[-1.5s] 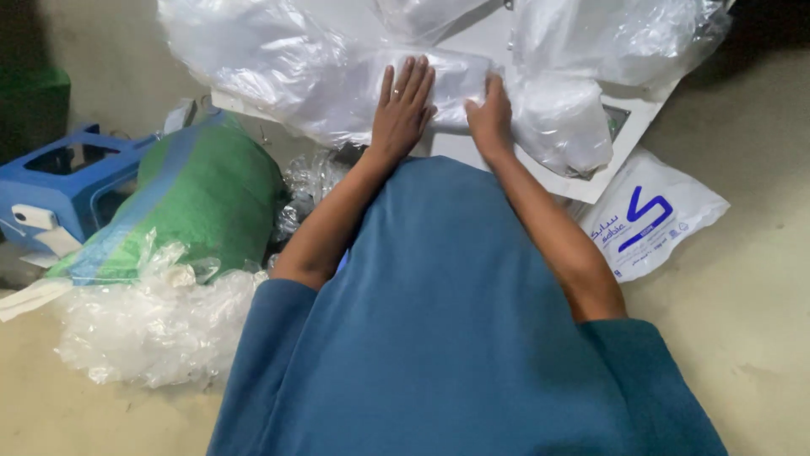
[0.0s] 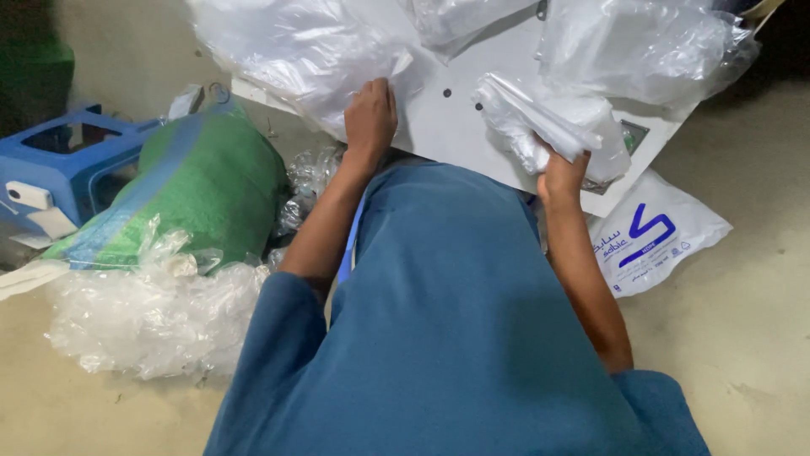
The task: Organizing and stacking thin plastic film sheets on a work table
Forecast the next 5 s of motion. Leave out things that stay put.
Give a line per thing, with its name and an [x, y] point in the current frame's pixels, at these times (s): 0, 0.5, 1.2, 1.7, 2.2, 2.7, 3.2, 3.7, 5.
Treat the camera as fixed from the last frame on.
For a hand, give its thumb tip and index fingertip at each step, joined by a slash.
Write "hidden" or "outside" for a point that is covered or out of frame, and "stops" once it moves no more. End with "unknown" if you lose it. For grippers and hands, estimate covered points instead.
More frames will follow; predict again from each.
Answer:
folded bundle of plastic film: [538, 120] [525, 125] [561, 145] [564, 154] [500, 147] [524, 133] [541, 133] [516, 144] [536, 158]
thin clear plastic sheet: hidden [394, 75] [408, 97] [436, 130] [462, 166] [481, 137] [489, 100] [491, 125] [533, 155]
left hand: [392, 90]/[384, 84] [411, 103]/[400, 99] [401, 96]/[387, 94] [417, 117]/[417, 121] [461, 119]/[455, 115] [477, 97]/[475, 107] [546, 129]/[545, 122] [541, 126]/[534, 122] [538, 163]/[524, 131]
right hand: [537, 131]/[567, 111] [521, 137]/[545, 118] [558, 163]/[575, 145] [559, 166]/[571, 150] [530, 151]/[539, 136] [549, 142]/[555, 138] [527, 150]/[541, 130] [510, 148]/[510, 137] [535, 174]/[551, 157]

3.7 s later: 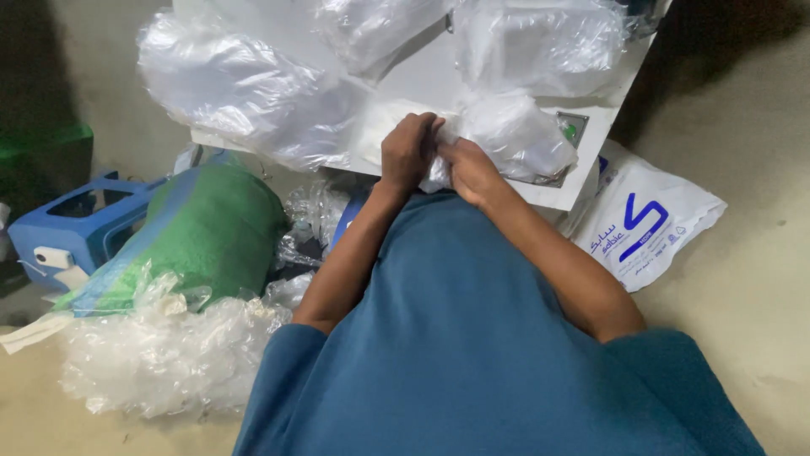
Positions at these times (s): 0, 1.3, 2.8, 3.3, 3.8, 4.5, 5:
folded bundle of plastic film: [428, 142] [469, 153] [499, 119] [452, 127] [457, 110] [407, 113] [475, 105]
thin clear plastic sheet: [399, 127] [467, 153] hidden hidden hidden hidden hidden
thin clear plastic sheet: hidden hidden [339, 109] [337, 116] [347, 94] [363, 116] [420, 120]
left hand: [438, 120]/[432, 117] [471, 159]/[452, 130] [331, 120]/[327, 111] [334, 113]/[331, 118] [338, 93]/[330, 101] [391, 128]/[394, 124] [396, 96]/[406, 109]
right hand: [428, 147]/[428, 137] [474, 171]/[486, 151] [470, 138]/[489, 118] [428, 146]/[442, 122] [428, 132]/[454, 104] [395, 136]/[401, 116] [446, 128]/[465, 107]

